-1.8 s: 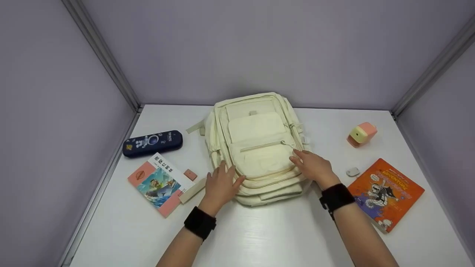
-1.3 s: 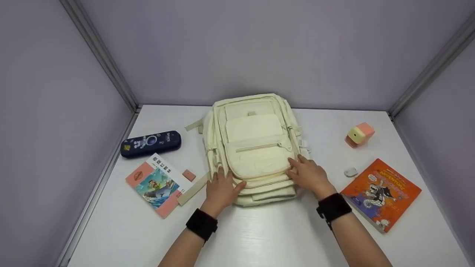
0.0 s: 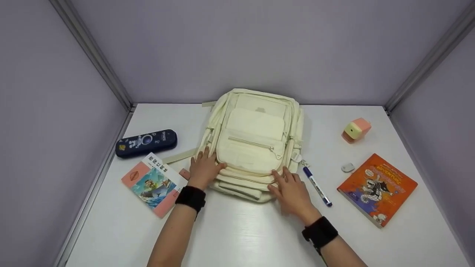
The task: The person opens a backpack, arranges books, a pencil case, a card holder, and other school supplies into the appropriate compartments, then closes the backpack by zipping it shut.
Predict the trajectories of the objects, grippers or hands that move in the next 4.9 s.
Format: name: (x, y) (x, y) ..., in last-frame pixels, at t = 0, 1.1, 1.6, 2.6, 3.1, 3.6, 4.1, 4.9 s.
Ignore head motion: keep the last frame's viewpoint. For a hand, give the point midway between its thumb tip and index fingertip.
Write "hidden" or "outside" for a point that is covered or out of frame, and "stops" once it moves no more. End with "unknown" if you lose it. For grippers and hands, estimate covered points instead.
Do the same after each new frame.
left hand: (223, 157) (241, 164) unknown
right hand: (271, 177) (303, 159) (305, 157) (293, 186) (276, 194) (273, 193) (275, 192) (271, 197)

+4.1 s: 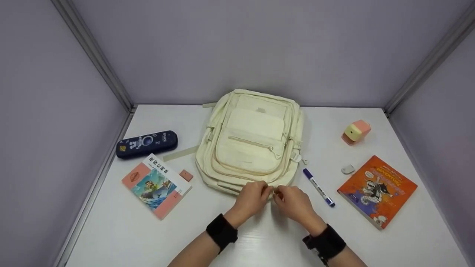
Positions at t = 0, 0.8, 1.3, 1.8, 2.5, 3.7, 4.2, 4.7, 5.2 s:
left hand: (271, 188) (273, 190) (274, 192) (274, 198) (266, 190) (229, 178) (220, 175) (219, 172) (223, 175)
right hand: (275, 193) (272, 198) (283, 184) (279, 181) (282, 179) (288, 179) (292, 179) (288, 182) (244, 176)

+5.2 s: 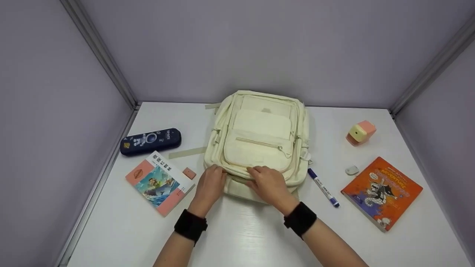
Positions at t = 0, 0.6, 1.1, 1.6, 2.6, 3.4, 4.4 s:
cream backpack: (258, 147) (261, 148) (265, 149) (265, 150) (266, 152) (267, 153) (263, 155)
left hand: (226, 173) (226, 174) (212, 169) (208, 158) (210, 146) (241, 150) (246, 157)
right hand: (247, 175) (256, 175) (261, 174) (262, 176) (265, 179) (269, 173) (291, 162)

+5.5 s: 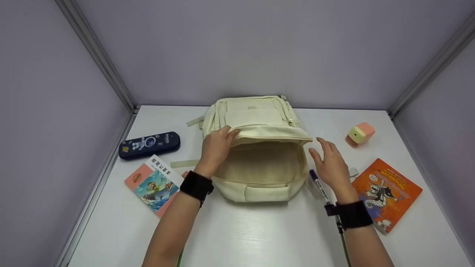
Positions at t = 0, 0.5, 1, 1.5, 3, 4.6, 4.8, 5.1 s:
orange cartoon book: (382, 195) (382, 194) (381, 191) (379, 182) (378, 181) (392, 162) (378, 161) hidden
left hand: (235, 134) (233, 132) (233, 134) (232, 133) (230, 123) (225, 117) (226, 116) unknown
right hand: (313, 143) (348, 180) (345, 185) (350, 188) (386, 201) (423, 168) (410, 166) unknown

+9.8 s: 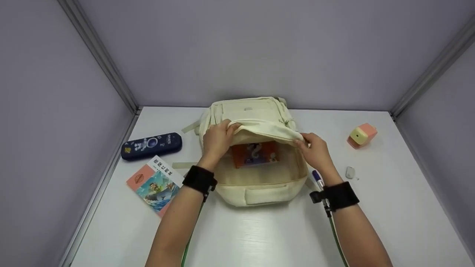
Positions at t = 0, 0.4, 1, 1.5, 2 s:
left hand: (236, 128) (239, 125) (235, 123) (214, 125) unknown
right hand: (296, 137) (300, 150) (291, 137) (291, 128) unknown

